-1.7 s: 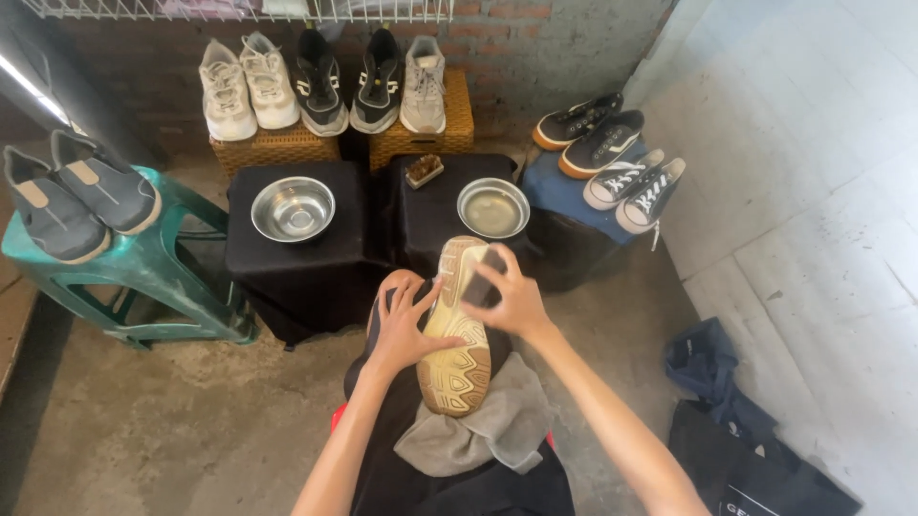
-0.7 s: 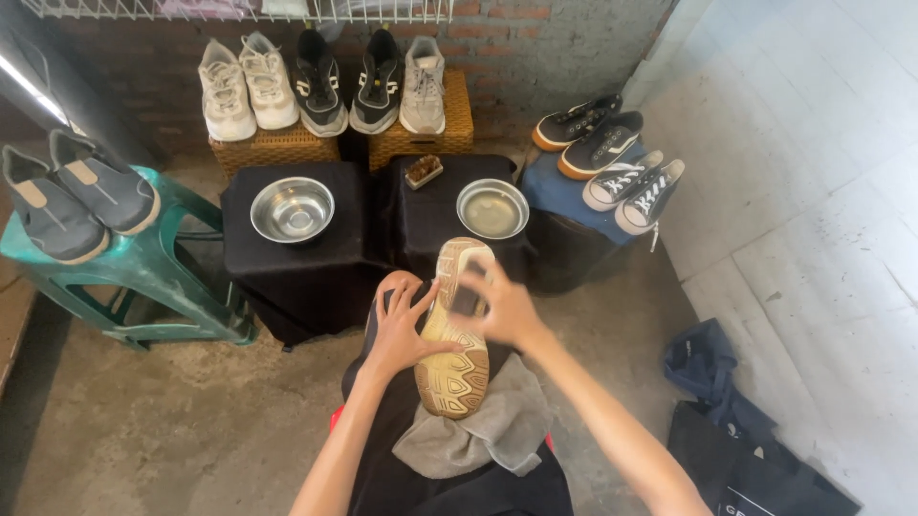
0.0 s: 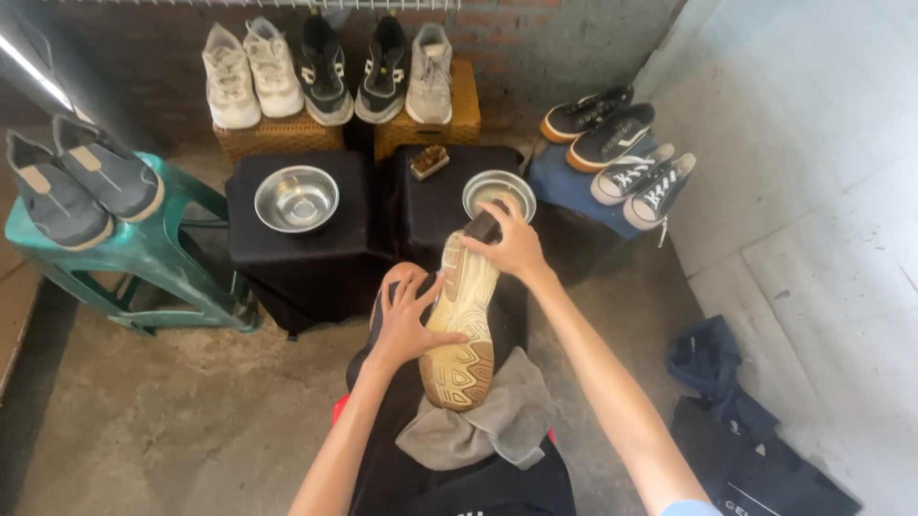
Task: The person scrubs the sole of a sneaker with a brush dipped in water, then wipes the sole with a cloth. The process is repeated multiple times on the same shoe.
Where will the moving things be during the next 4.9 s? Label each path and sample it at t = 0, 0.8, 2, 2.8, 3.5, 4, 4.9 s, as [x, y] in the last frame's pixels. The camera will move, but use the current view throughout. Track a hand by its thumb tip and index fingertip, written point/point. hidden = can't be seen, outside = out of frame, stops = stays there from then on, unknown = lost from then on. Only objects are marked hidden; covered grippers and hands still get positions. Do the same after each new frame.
dark-bristled scrub brush: [485, 225] [458, 305] [470, 307] [505, 242] [502, 229] [494, 218] [449, 226]
right hand: [458, 242]/[476, 203] [437, 344]/[433, 281] [449, 346]/[449, 294] [479, 260]/[497, 220] [476, 240]/[493, 208] [468, 227]/[492, 201] [422, 238]/[451, 213]

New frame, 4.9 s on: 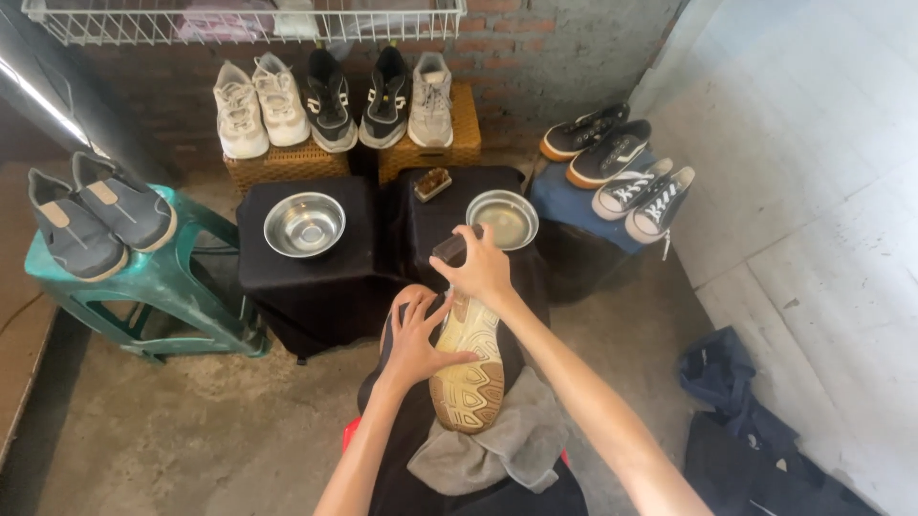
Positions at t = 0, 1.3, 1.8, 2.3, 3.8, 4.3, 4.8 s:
dark-bristled scrub brush: [453, 248] [474, 258] [474, 250] [490, 243] [473, 260] [487, 270] [498, 274]
right hand: [427, 261]/[455, 235] [446, 275]/[465, 242] [453, 274]/[462, 234] [470, 271]/[476, 217] [454, 280]/[467, 229] [459, 293]/[476, 236] [474, 297]/[491, 244]

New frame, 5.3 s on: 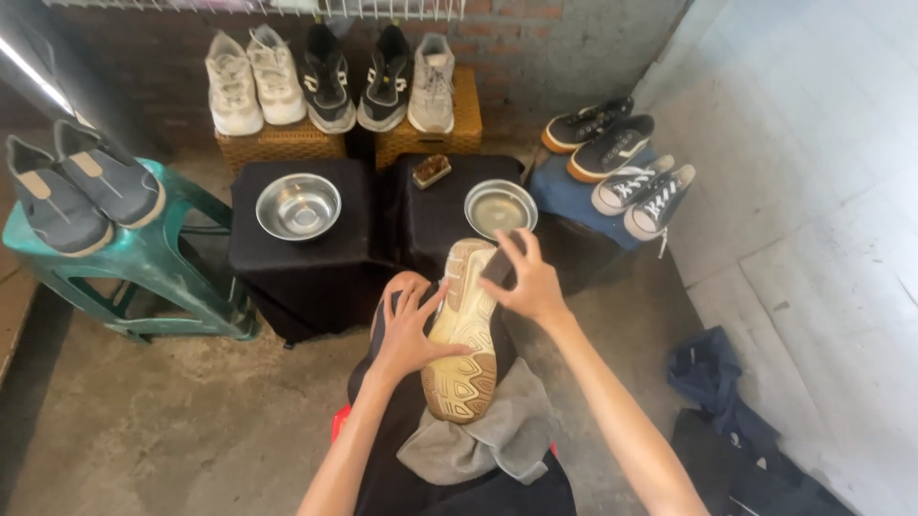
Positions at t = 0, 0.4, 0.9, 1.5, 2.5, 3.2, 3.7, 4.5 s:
dark-bristled scrub brush: [501, 264] [493, 306] [453, 204] [434, 224] stops
grey cloth: [480, 433] [480, 433] [480, 433] [480, 433] [504, 416] [484, 304] [487, 362] [482, 350]
left hand: [473, 356]/[449, 284] [474, 356]/[449, 283] [473, 352]/[445, 282] [472, 352]/[447, 283] [469, 350]/[445, 283] [457, 373]/[428, 279] [452, 315]/[440, 277] [467, 334]/[467, 311]
right hand: [477, 285]/[494, 234] [471, 333]/[475, 278] [442, 234]/[459, 171] [429, 250]/[440, 196] [455, 443]/[450, 445] [450, 313]/[447, 297] [471, 380]/[466, 379] [451, 369]/[461, 347]

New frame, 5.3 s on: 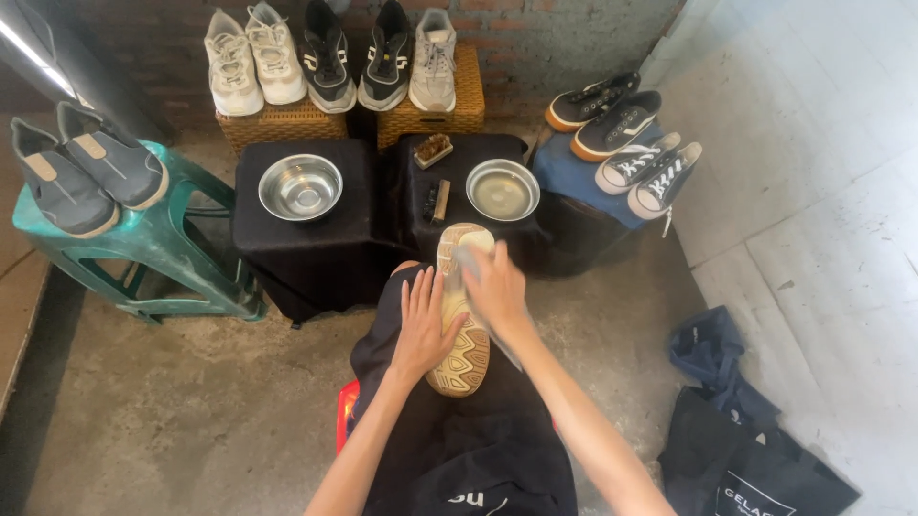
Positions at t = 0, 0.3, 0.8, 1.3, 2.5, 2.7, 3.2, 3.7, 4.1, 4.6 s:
grey cloth: [476, 278] [476, 255] [495, 272] [471, 269] [474, 252] [471, 275] [473, 292] [475, 288] [494, 273] [500, 294]
left hand: [469, 314]/[442, 272] [462, 311]/[438, 273] [467, 316]/[441, 273] [479, 322]/[453, 279] [482, 326]/[435, 268] stops
right hand: [464, 270]/[469, 252] [454, 260]/[466, 235] [473, 240]/[478, 215] [458, 293]/[453, 276] [451, 263]/[448, 249] [454, 302]/[453, 286] [452, 310]/[455, 297] [459, 311]/[460, 295] [456, 241]/[467, 226] [478, 277]/[488, 266]

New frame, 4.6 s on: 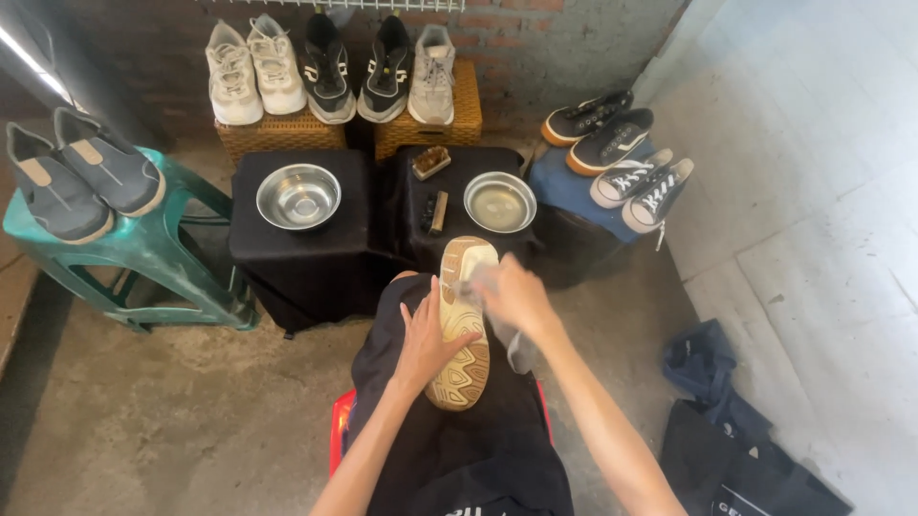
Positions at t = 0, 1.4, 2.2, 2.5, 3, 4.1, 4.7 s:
grey cloth: [498, 305] [485, 297] [491, 311] [507, 294] [487, 324] [504, 320] [474, 324]
left hand: [482, 339]/[433, 276] [483, 343]/[432, 277] [485, 343]/[434, 277] [482, 341]/[432, 278] [483, 346]/[428, 278] [486, 355]/[426, 279] [474, 364]/[424, 279]
right hand: [476, 289]/[485, 277] [472, 307]/[472, 291] [476, 312]/[475, 300] [493, 251]/[500, 237] [479, 336]/[471, 322] [488, 300]/[490, 289] [455, 353]/[450, 334]

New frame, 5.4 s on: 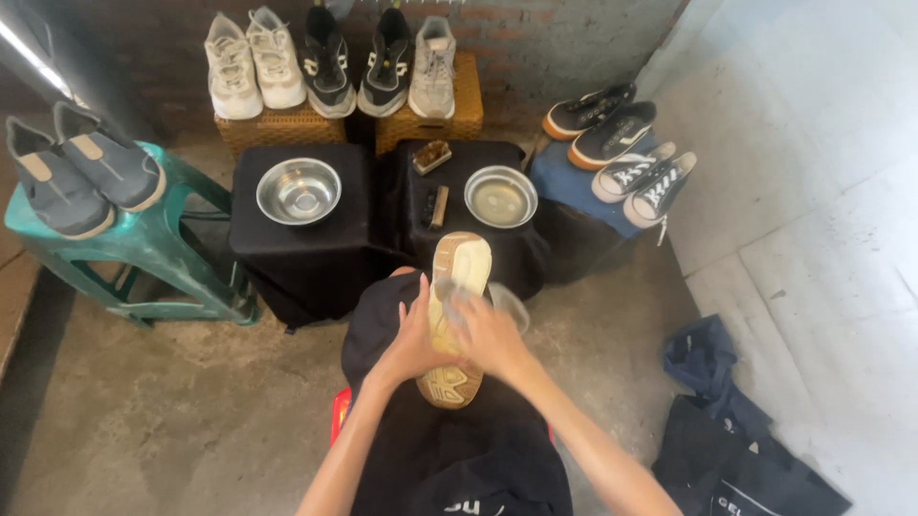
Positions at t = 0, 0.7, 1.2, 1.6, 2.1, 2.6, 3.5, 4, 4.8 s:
dark-bristled scrub brush: [436, 206] [436, 206] [436, 206] [436, 206] [436, 206] [436, 206] [436, 206] [435, 213] [499, 196]
grey cloth: [483, 304] [494, 292] [487, 332] [501, 295] [480, 303] [502, 291] [482, 416] stops
left hand: [472, 371]/[423, 275] [459, 325]/[426, 268] [451, 295]/[441, 266] [462, 304]/[422, 258] [437, 312]/[407, 254] [448, 303]/[435, 264] [444, 304]/[436, 270] [464, 316]/[434, 265] [465, 324]/[434, 276]
right hand: [449, 325]/[449, 302] [471, 256]/[480, 231] [454, 378]/[440, 356] [472, 237]/[480, 218] [442, 337]/[430, 314] [484, 233]/[492, 215] [446, 257]/[443, 235] [435, 243]/[434, 191] [486, 204]/[507, 170]

